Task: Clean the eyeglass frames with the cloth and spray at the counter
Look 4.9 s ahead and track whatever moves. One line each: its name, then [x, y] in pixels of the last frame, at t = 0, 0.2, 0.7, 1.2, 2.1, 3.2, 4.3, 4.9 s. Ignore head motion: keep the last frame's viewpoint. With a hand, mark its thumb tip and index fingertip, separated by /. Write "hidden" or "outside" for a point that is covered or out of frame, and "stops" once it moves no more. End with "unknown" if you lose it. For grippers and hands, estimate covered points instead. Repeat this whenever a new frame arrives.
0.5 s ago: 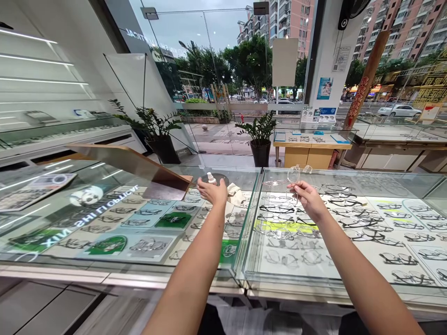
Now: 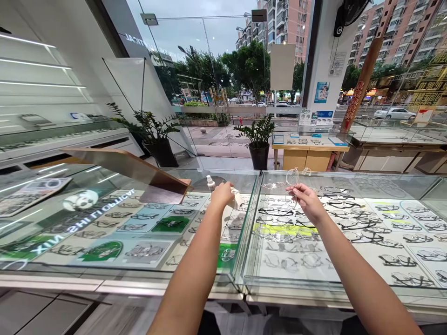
cream cleaning cloth: [235, 197] [235, 199] [232, 186] [272, 189] [289, 203] [286, 212] [288, 207] [287, 208]
left hand: [231, 193]/[233, 186] [231, 196]/[231, 189] [225, 173]/[225, 174] [258, 175]/[260, 172] [272, 186]/[273, 191] [284, 197]/[290, 201] [286, 195]/[285, 205] [285, 193]/[286, 202]

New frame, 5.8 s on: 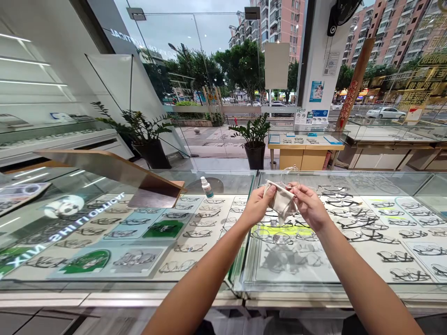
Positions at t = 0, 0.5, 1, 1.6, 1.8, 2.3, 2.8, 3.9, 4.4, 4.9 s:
clear eyeglass frames: [289, 179] [280, 186] [278, 188] [278, 188] [279, 188] [285, 193] [290, 186] [283, 193] [283, 184] [279, 130]
cream cleaning cloth: [282, 200] [273, 190] [276, 199] [276, 198] [275, 201] [269, 187] [234, 186] [228, 188] [228, 188] hidden
left hand: [277, 185]/[279, 196] [266, 177]/[273, 186] [284, 197]/[279, 192] [281, 198]/[280, 192] [281, 194]/[275, 196] [258, 173]/[261, 179] [230, 171]/[228, 173] [285, 202]/[277, 181] [275, 188]/[254, 174] [274, 141]/[242, 127]
right hand: [293, 189]/[292, 193] [283, 197]/[285, 204] [281, 202]/[283, 206] [284, 198]/[286, 204] [276, 208]/[277, 210] [289, 192]/[289, 196] [294, 188]/[294, 194] [293, 196]/[292, 204] [289, 193]/[296, 176] [298, 143]/[307, 121]

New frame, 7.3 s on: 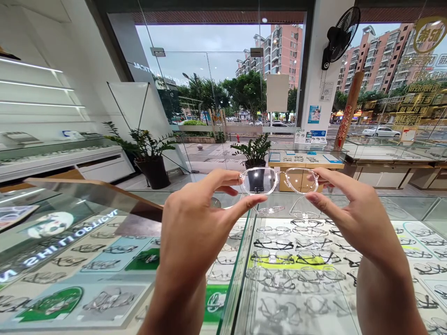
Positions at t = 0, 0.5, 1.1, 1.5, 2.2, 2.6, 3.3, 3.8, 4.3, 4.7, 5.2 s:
clear eyeglass frames: [280, 181] [277, 180] [278, 178] [279, 175] [282, 171] [283, 164] [283, 164] [286, 167] [287, 170] stops
left hand: [265, 191]/[245, 180] [265, 194]/[243, 178] [263, 192]/[246, 178] [265, 188]/[244, 172] [270, 182]/[252, 160] [273, 177]/[247, 148] [270, 176]/[239, 149] [274, 179]/[246, 152] [276, 178]/[246, 148] [277, 178]/[246, 150] [279, 183]/[245, 157]
right hand: [306, 195]/[306, 170] [303, 195]/[304, 172] [300, 195]/[303, 170] [301, 189]/[306, 162] [298, 186]/[309, 160] [302, 180]/[313, 147] [326, 167]/[320, 150] [332, 164]/[315, 155] [331, 163]/[315, 159] [329, 164]/[319, 161] [326, 164]/[316, 166]

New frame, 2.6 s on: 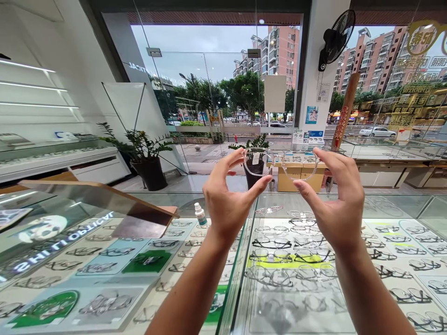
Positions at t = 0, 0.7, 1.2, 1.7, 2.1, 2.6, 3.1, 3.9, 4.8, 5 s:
clear eyeglass frames: [280, 164] [280, 164] [283, 167] [284, 170] [283, 170] [281, 171] [281, 170] [270, 188] [270, 190] [267, 205]
left hand: [270, 177]/[245, 149] [268, 176]/[237, 150] [271, 178]/[244, 152] [273, 178]/[243, 148] [274, 178]/[243, 151] [276, 182]/[242, 157] [276, 180]/[243, 160] [262, 179]/[269, 165] [251, 160]/[249, 162] [243, 170]/[237, 178]
right hand: [299, 179]/[308, 148] [321, 166]/[316, 150] [327, 164]/[311, 155] [326, 162]/[311, 159] [324, 163]/[315, 161] [322, 164]/[312, 166] [320, 163]/[311, 167] [297, 189]/[294, 183] [275, 196]/[275, 192] [276, 208]/[276, 204]

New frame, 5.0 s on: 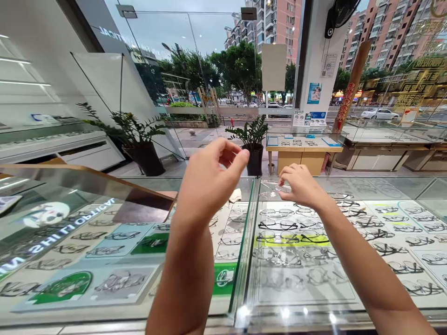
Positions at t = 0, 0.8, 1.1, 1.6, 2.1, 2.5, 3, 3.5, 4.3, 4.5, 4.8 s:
clear eyeglass frames: [273, 188] [272, 196] stops
pinkish clear eyeglass frames: [267, 195] hidden hidden [269, 185] [265, 181] [286, 188] [280, 199] [280, 199] [285, 200] [282, 205] [286, 200]
left hand: [248, 150]/[241, 159] [236, 173]/[214, 193] [240, 176]/[218, 197] [242, 179]/[221, 197] [247, 183]/[226, 200] [266, 178]/[258, 187] [276, 197]/[273, 197] [281, 202]/[276, 201] [268, 193]/[267, 195] [259, 190]/[260, 192] [255, 190]/[253, 183]
right hand: [281, 191]/[281, 187] [281, 204]/[281, 201] [278, 202]/[279, 201] [270, 192]/[273, 188] [274, 182]/[272, 182] [290, 190]/[282, 190] [284, 205]/[277, 202] [285, 201]/[284, 202] [285, 202]/[287, 208] [283, 207]/[287, 212] [288, 200]/[291, 204]

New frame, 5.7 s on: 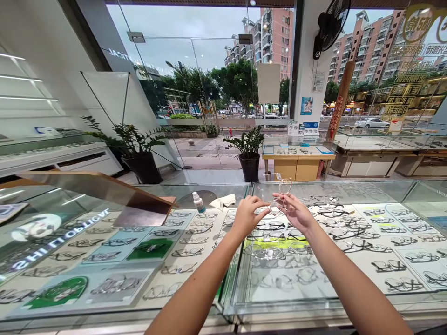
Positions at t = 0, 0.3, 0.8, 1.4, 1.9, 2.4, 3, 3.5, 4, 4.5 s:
pinkish clear eyeglass frames: [281, 193] [281, 196] [290, 187] [293, 185] [287, 192] [272, 203] [268, 207] [280, 197] stops
small spray bottle with white cap: [198, 203] [198, 203] [198, 203] [199, 197] [244, 198] [254, 206] [259, 207] [263, 213] [201, 191] [193, 202]
left hand: [270, 208]/[270, 206] [268, 206]/[268, 204] [208, 192]/[184, 184] [207, 198]/[204, 195] [238, 182]/[250, 201] [257, 193]/[258, 212] [263, 197]/[258, 211] [276, 213]/[262, 219] [209, 193]/[204, 186] [201, 206]/[192, 198]
right hand: [283, 195]/[283, 198] [284, 195]/[285, 197] [291, 192]/[292, 192] [287, 195]/[289, 196] [282, 199]/[283, 199] [270, 208]/[275, 210] [266, 215]/[272, 217] [275, 202]/[277, 206] stops

